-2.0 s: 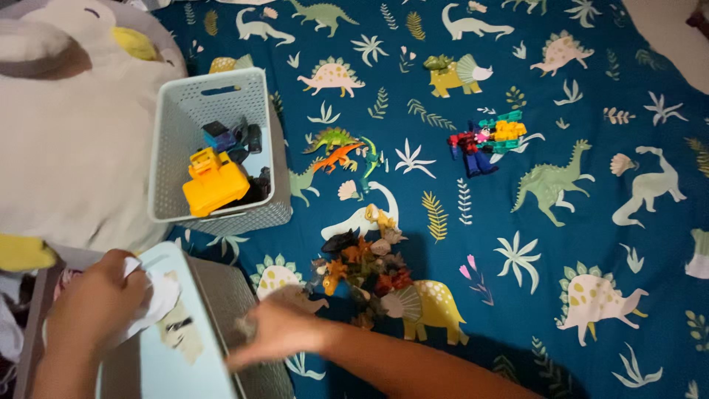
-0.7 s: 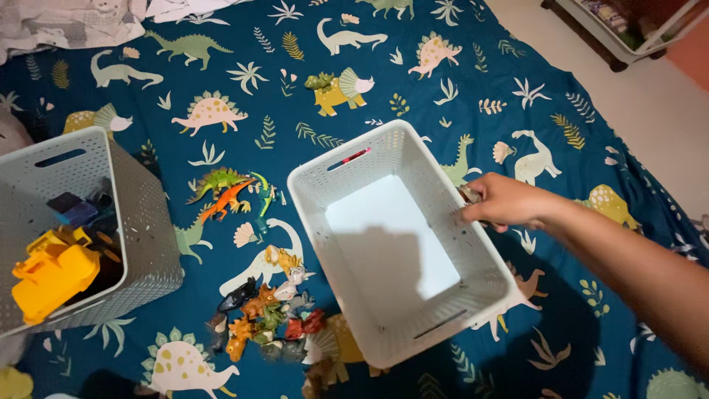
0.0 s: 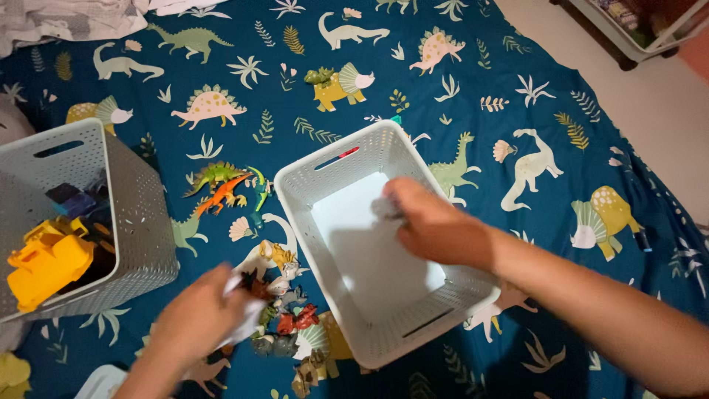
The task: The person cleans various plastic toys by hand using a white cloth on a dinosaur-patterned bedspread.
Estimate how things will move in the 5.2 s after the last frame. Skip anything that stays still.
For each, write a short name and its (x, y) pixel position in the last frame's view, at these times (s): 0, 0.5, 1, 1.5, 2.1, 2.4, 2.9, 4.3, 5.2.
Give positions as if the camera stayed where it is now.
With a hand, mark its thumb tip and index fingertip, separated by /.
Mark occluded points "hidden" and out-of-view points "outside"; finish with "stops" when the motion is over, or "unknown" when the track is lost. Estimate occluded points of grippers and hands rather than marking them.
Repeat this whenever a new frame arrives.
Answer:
white cloth: (246, 310) (278, 234) (258, 269) (258, 286) (244, 282) (237, 287) (239, 253) (237, 261) (263, 255)
dark brown long-tailed toy dinosaur: (387, 207) (351, 263) (351, 276) (351, 295) stops
orange-brown toy dinosaur: hidden hidden hidden hidden (264, 276) (261, 257) hidden (305, 207) (348, 248)
left hand: (240, 295)/(231, 283) (282, 242)/(267, 225) (270, 279)/(249, 258) (256, 295)/(261, 276) (259, 284)/(257, 277) (237, 271)/(233, 254) (256, 280)/(255, 260) (217, 246)/(234, 239) (271, 251)/(278, 258)
right hand: (404, 229)/(384, 197) (376, 269)/(350, 258) (294, 271)/(279, 260) (258, 296)/(261, 276) (270, 265)/(266, 247) (264, 266)/(257, 256) (259, 269)/(244, 262) (310, 222)/(316, 206) (343, 250)/(355, 247)

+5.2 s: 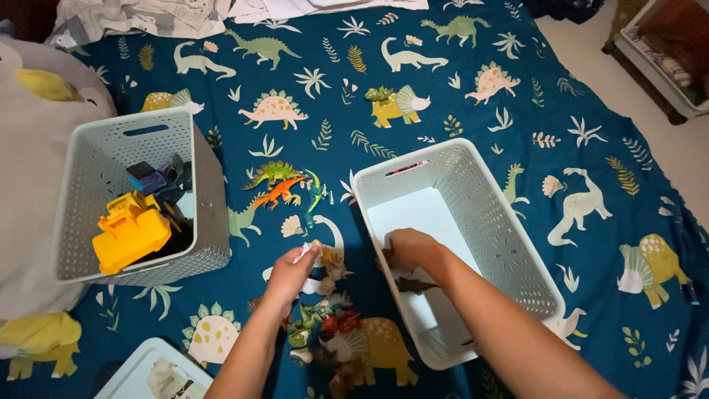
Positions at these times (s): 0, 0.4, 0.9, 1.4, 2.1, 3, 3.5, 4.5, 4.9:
white cloth: (306, 252) (308, 259) (270, 258) (273, 269) (311, 247) (318, 245) (306, 272) (304, 250) (298, 251)
black toy dinosaur: hidden hidden hidden hidden (328, 242) (320, 260) (316, 269) (329, 286) (318, 276)
left hand: (315, 249)/(318, 256) (328, 280)/(307, 251) (282, 279)/(275, 262) (286, 292)/(270, 271) (321, 255)/(323, 258) (315, 251)/(315, 253) (293, 247)/(296, 244) (293, 232)/(293, 230) (279, 225)/(285, 235)
right hand: (385, 257)/(395, 256) (390, 245)/(393, 238) (305, 303)/(302, 278) (324, 314)/(318, 286) (329, 253)/(327, 237) (329, 257)/(308, 260) (319, 271)/(316, 262) (324, 294)/(336, 274) (311, 287)/(325, 265)

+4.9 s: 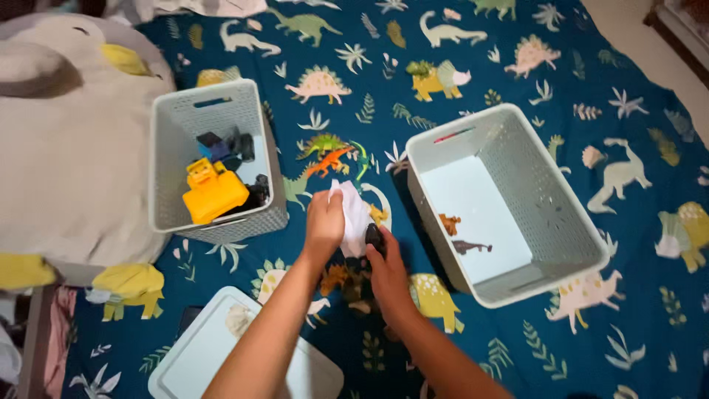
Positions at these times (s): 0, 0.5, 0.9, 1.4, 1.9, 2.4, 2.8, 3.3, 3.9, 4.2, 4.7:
white cloth: (352, 217) (368, 210) (379, 192) (386, 192) (399, 182) (390, 197) (386, 192) (376, 213) (368, 228) (347, 253) (364, 268)
black toy dinosaur: (374, 238) (399, 210) (404, 200) (414, 183) (432, 182) (429, 191) (414, 188) (401, 207) (473, 191) (474, 245) (517, 244)
left hand: (337, 193)/(339, 203) (347, 189)/(358, 196) (380, 193)/(384, 196) (400, 191)/(394, 199) (404, 191)/(406, 199) (400, 196)/(402, 206) (395, 201)/(392, 199) (383, 209)/(384, 216) (341, 219)/(346, 216) (343, 254)/(325, 245) (373, 285)/(351, 271)
right hand: (370, 247)/(379, 229) (397, 214)/(397, 196) (407, 203)/(392, 192) (422, 203)/(403, 194) (436, 211)/(419, 195) (434, 219)/(421, 198) (415, 215)/(413, 193) (403, 223)/(403, 209) (458, 201)/(463, 183) (474, 249)/(473, 234) (405, 247)/(401, 224)

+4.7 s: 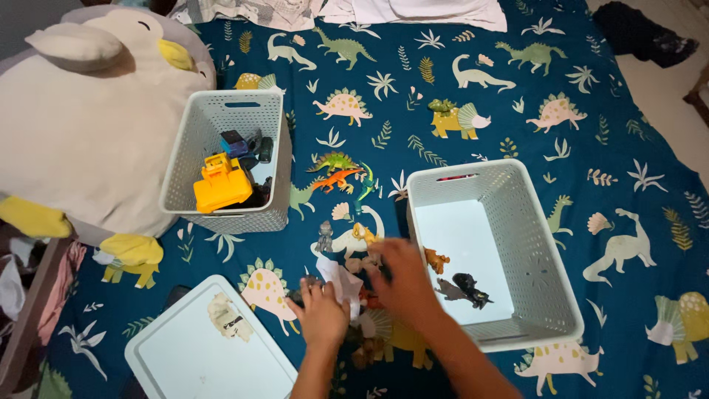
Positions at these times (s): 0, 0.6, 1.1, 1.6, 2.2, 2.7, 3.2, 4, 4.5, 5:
white cloth: (341, 284) (350, 265) (337, 248) (372, 242) (366, 238) (358, 268) (371, 263) (377, 249) (387, 225) (363, 224)
orange toy dinosaur: hidden hidden (376, 262) (377, 257) (379, 250) (430, 238) (442, 250) (462, 271) stops
red toy dinosaur: (371, 299) (371, 299) (371, 299) (371, 299) (371, 299) (371, 299) hidden hidden (387, 225) (396, 227)
left hand: (346, 303)/(329, 284) (349, 279)/(337, 270) (333, 257)/(329, 244) (360, 245)/(367, 237) (363, 253)/(369, 237) (337, 259)/(343, 246) (374, 293)/(379, 265) (361, 249)/(375, 251) (397, 243)/(384, 220) (363, 234)/(371, 218)
right hand: (376, 272)/(376, 249) (363, 279)/(356, 280) (392, 247)/(373, 251) (367, 260)/(364, 254) (374, 261)/(377, 233) (424, 247)/(440, 227) (467, 261)/(463, 252) (376, 265)/(374, 240) (418, 238)/(390, 223) (392, 250)/(400, 223)

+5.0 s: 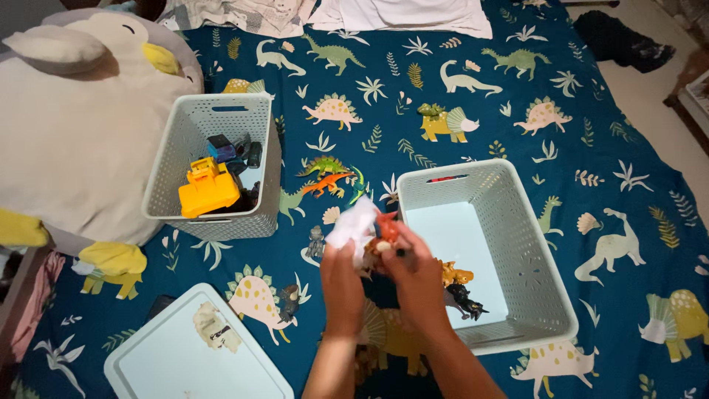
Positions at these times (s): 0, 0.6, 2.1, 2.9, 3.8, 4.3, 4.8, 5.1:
white cloth: (353, 228) (370, 223) (351, 276) (351, 257) (368, 241) (362, 244) (372, 244) (320, 239)
red toy dinosaur: (387, 231) (381, 248) (429, 245) (438, 246) stops
white toy dinosaur: hidden hidden hidden (388, 245) (390, 244) (399, 244) (403, 239) (439, 215)
left hand: (353, 239)/(361, 223) (364, 225)/(352, 216) (350, 289)/(344, 275) (360, 261)/(343, 240) (360, 234)/(370, 231) (351, 235)/(366, 241) (364, 232)/(366, 240) (323, 241)/(317, 234)
right hand: (383, 255)/(391, 227) (378, 266)/(387, 240) (432, 247)/(425, 241) (391, 247)/(388, 234) (388, 253)/(386, 237) (405, 244)/(403, 231) (421, 248)/(418, 252) (446, 217)/(455, 225)

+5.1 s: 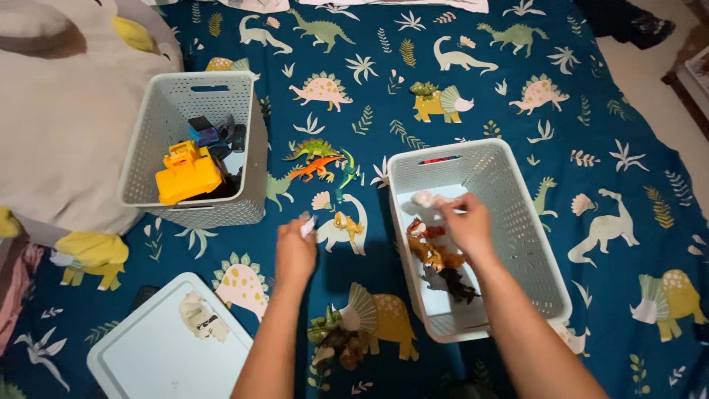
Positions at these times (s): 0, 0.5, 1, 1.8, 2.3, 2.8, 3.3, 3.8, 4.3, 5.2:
white cloth: (308, 227) (310, 237) (332, 234) (331, 197) (343, 209) (339, 203) (357, 224) (356, 220) (362, 212) (361, 202)
white toy dinosaur: (430, 201) (410, 208) stops
gray toy animal: (304, 218) (299, 222) (334, 210) (357, 234) (361, 228) (364, 223) (378, 203) (401, 203) (380, 212) hidden
left hand: (311, 230)/(304, 222) (317, 245)/(294, 226) (334, 240)/(321, 224) (337, 195)/(340, 209) (321, 197)/(335, 171) (326, 186)/(337, 178) (385, 221)/(376, 204) (338, 190)/(354, 187) (362, 193)/(367, 194) (369, 213)/(358, 191)
right hand: (437, 202)/(447, 211) (419, 207)/(429, 197) (343, 226)/(352, 209) (343, 240)/(341, 233) (371, 224)/(354, 227) (376, 230)/(357, 236) (395, 215)/(380, 214) (412, 207)/(384, 202) (374, 235)/(365, 241) (376, 238)/(361, 239)

